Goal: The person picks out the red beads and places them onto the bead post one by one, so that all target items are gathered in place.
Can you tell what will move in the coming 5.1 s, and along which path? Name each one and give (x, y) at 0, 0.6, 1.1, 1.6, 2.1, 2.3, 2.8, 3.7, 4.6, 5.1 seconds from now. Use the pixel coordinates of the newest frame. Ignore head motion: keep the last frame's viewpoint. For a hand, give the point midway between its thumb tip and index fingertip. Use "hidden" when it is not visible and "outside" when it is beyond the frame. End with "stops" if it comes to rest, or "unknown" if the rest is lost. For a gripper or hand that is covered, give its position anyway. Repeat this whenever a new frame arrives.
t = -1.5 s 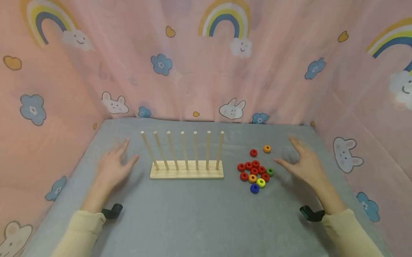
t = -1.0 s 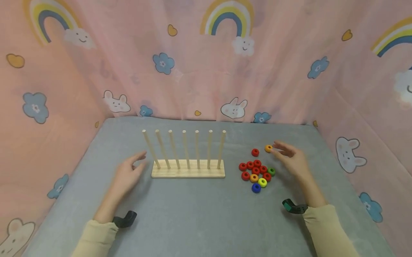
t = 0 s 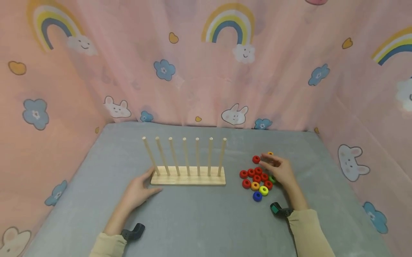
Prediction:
red wooden bead: (256, 159) (256, 159) (257, 160) (259, 159) (260, 159) (260, 158) (262, 154) (261, 150) (261, 147) (259, 147)
right hand: (266, 158) (262, 159) (262, 159) (265, 158) (265, 158) (265, 158) (267, 154) (266, 150) (265, 147) (264, 147)

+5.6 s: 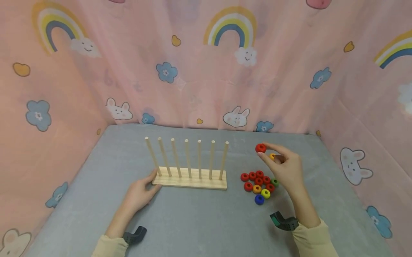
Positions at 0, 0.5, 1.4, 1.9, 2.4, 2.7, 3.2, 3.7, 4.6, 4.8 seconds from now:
red wooden bead: (261, 148) (261, 148) (250, 143) (243, 137) (239, 139) (239, 139) (233, 141) (229, 140) (226, 143) (226, 144)
right hand: (265, 149) (265, 149) (255, 144) (247, 138) (244, 139) (244, 139) (238, 141) (234, 142) (231, 144) (230, 145)

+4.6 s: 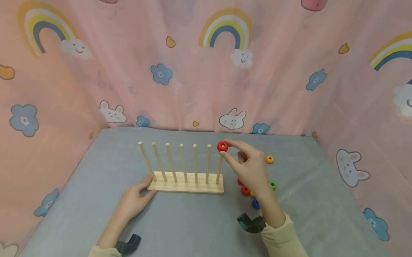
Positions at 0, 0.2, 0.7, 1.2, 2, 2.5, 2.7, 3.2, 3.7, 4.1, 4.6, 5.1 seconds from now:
red wooden bead: (222, 146) (222, 147) (223, 148) (222, 149) (222, 148) (217, 181) stops
green wooden bead: (273, 186) (273, 186) (273, 186) (273, 186) (273, 186) (273, 186) (273, 186) (273, 186) (273, 186) (273, 186) (271, 184) (266, 178)
right hand: (228, 147) (227, 148) (227, 149) (227, 150) (228, 149) (228, 149) (228, 149) (236, 147) (271, 156) (275, 173) (276, 191) (272, 190)

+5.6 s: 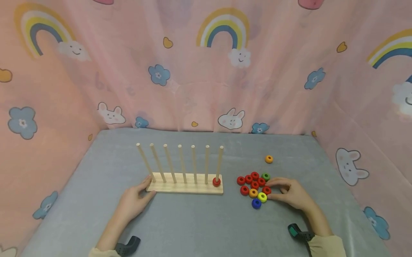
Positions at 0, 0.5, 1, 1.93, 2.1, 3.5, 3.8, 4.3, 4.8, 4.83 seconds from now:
red wooden bead: (267, 191) (267, 189) (267, 189) (270, 185) (271, 184) (263, 167) (259, 164) (253, 158) (243, 153) (243, 153)
right hand: (270, 190) (271, 190) (271, 189) (275, 185) (276, 184) (267, 168) (264, 165) (258, 160) (248, 154) (248, 154)

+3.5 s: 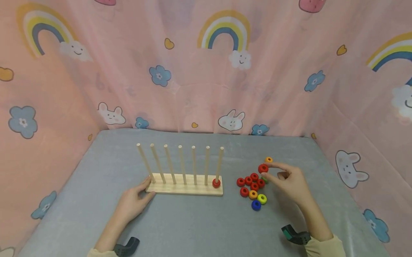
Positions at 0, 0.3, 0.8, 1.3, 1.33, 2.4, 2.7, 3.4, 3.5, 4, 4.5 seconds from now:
red wooden bead: (263, 168) (260, 165) (253, 160) (244, 154) (243, 154) (234, 143) (232, 145) (222, 147) stops
right hand: (267, 170) (264, 166) (258, 161) (248, 155) (248, 155) (239, 144) (237, 145) (227, 148) stops

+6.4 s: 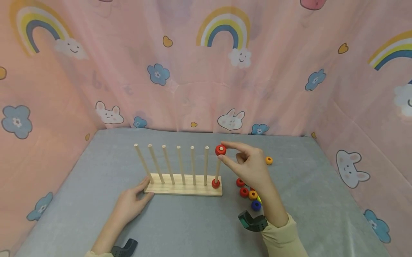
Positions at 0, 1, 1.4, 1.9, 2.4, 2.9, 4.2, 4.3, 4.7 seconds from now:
red wooden bead: (221, 150) (216, 180) stops
right hand: (225, 151) (230, 148) (254, 145) (270, 161) (273, 177) (273, 181) (266, 184) stops

